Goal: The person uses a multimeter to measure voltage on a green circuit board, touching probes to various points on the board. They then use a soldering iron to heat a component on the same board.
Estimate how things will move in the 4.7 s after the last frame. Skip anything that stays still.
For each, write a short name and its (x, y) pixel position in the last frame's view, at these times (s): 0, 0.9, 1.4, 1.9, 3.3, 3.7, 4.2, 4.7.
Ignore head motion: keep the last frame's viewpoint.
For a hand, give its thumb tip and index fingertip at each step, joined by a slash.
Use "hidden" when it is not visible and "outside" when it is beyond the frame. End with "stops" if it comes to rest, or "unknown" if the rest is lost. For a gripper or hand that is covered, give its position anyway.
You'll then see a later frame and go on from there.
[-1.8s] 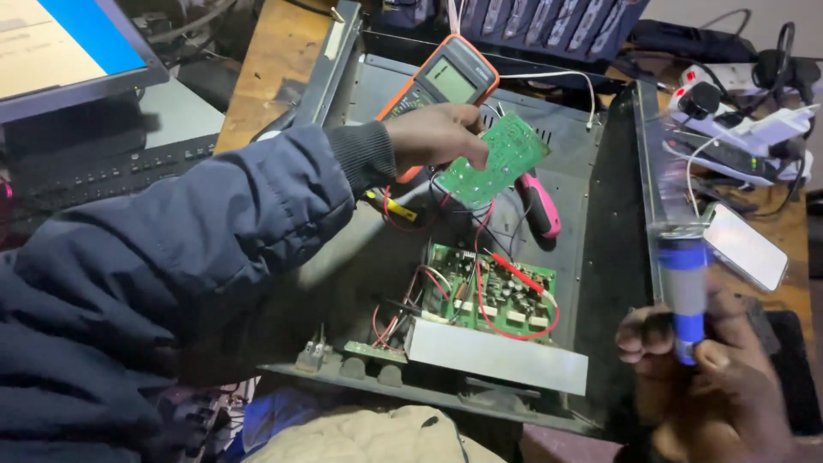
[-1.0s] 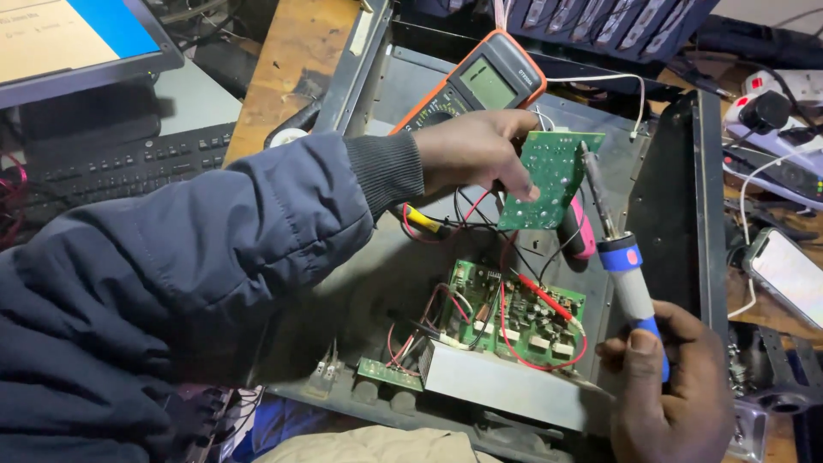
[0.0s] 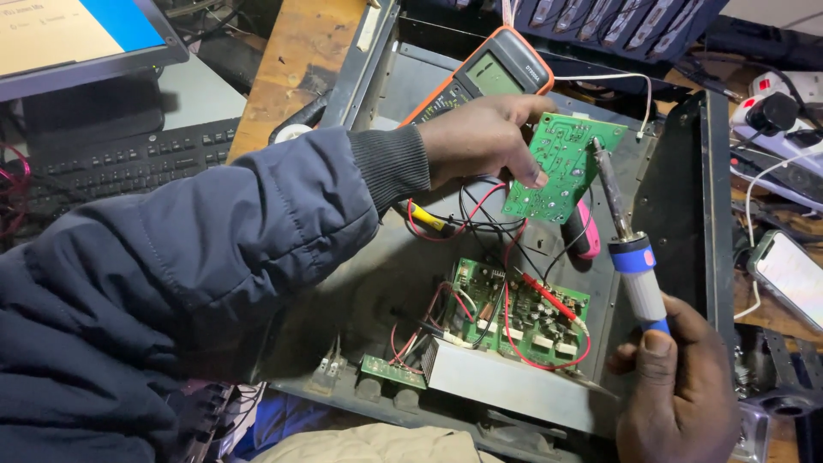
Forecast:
small green circuit board: (561, 167) (562, 162) (562, 163) (560, 163) (542, 164) (515, 189) (527, 184) (538, 164)
blue and grey soldering iron: (634, 262) (630, 259) (628, 260) (627, 260) (695, 271) outside (788, 323) (611, 291)
left hand: (542, 183)/(578, 140) (549, 179)/(582, 133) (548, 176)/(582, 140) (550, 175)/(575, 117) (531, 174)/(537, 117) (512, 191)/(520, 149) (525, 180)/(539, 163) (548, 140)/(534, 163)
right hand: (664, 328)/(658, 299) (644, 318)/(654, 286) (621, 320)/(664, 294) (621, 319)/(663, 294) (694, 337)/(718, 313) outside/(802, 394) (731, 412)/(732, 318) (608, 342)/(639, 299)

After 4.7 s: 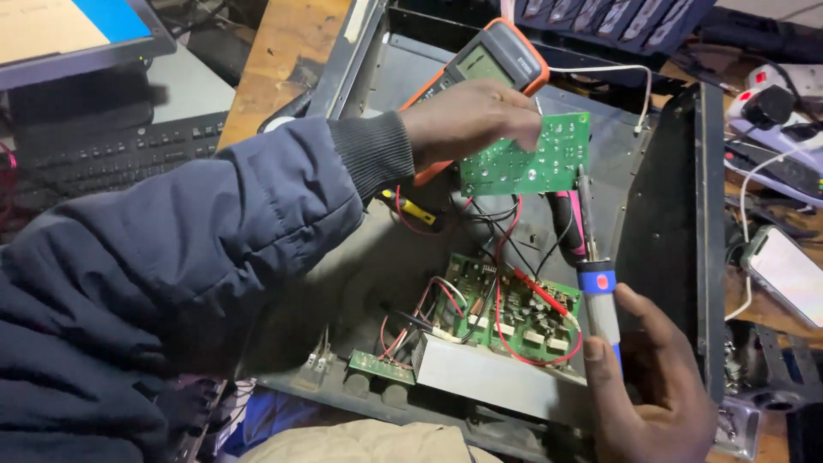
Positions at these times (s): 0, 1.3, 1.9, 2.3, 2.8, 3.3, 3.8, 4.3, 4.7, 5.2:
blue and grey soldering iron: (598, 286) (597, 286) (589, 287) (580, 282) (585, 285) stops
left hand: (536, 132)/(522, 156) (528, 135)/(505, 146) (535, 131)/(516, 155) (533, 142)/(494, 147) (534, 126)/(517, 151) (536, 135)/(515, 154) (532, 139)/(519, 159) (533, 131)/(511, 154) (532, 131)/(509, 151) (534, 138)/(505, 150)
right hand: (594, 337)/(626, 293) (595, 339)/(627, 295) (592, 338)/(618, 295) (576, 335)/(604, 284) (585, 337)/(615, 290) (586, 336)/(613, 290) (586, 336)/(612, 289) (591, 340)/(623, 296) (589, 337)/(620, 293) (588, 336)/(614, 289)

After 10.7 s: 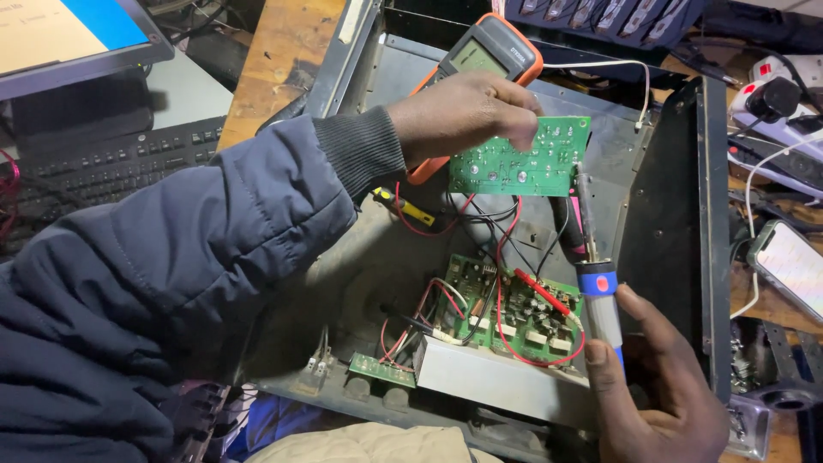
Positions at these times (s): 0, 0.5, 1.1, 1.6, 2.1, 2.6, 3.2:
small green circuit board: (518, 157) (517, 158) (514, 161) (494, 179) (480, 197) stops
blue and grey soldering iron: (598, 287) (596, 287) (606, 289) (626, 297) (787, 363) outside outside
left hand: (528, 142)/(518, 150) (527, 138)/(514, 153) (521, 149)/(536, 149) (504, 178)/(515, 142) (483, 201)/(500, 165) (479, 190)/(510, 160) (473, 189)/(506, 160)
right hand: (597, 340)/(630, 291) (595, 341)/(626, 293) (602, 343)/(633, 295) (620, 355)/(654, 305) (788, 433)/outside outside outside

